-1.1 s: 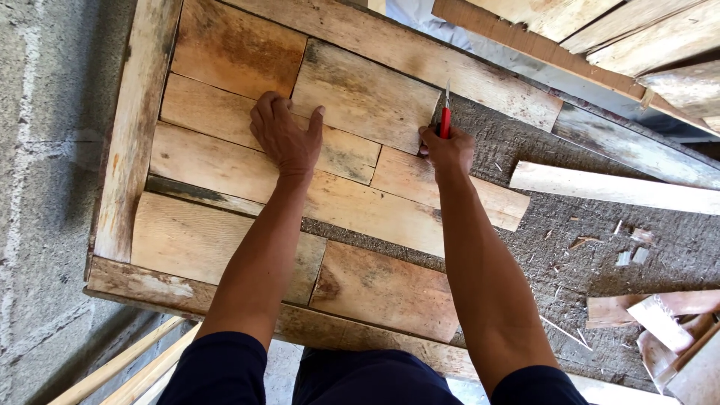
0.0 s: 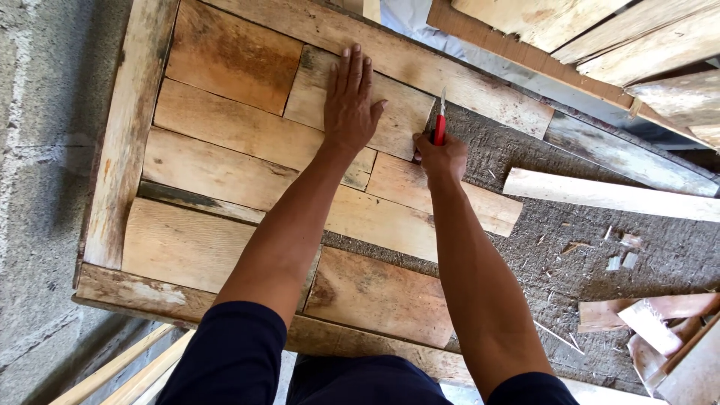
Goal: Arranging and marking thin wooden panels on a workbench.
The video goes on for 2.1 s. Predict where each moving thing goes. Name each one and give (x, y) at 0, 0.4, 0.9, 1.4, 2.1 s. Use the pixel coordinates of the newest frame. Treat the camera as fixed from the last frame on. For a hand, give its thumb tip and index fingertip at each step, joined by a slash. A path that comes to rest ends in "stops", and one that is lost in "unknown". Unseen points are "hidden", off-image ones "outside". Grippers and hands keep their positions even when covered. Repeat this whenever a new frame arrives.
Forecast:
red utility knife: (440, 124) (438, 125) (442, 126) (487, 242) (488, 338)
right hand: (417, 138)/(424, 142) (416, 139)/(424, 143) (418, 138)/(423, 145) (462, 235)/(463, 241) (471, 329)/(470, 327)

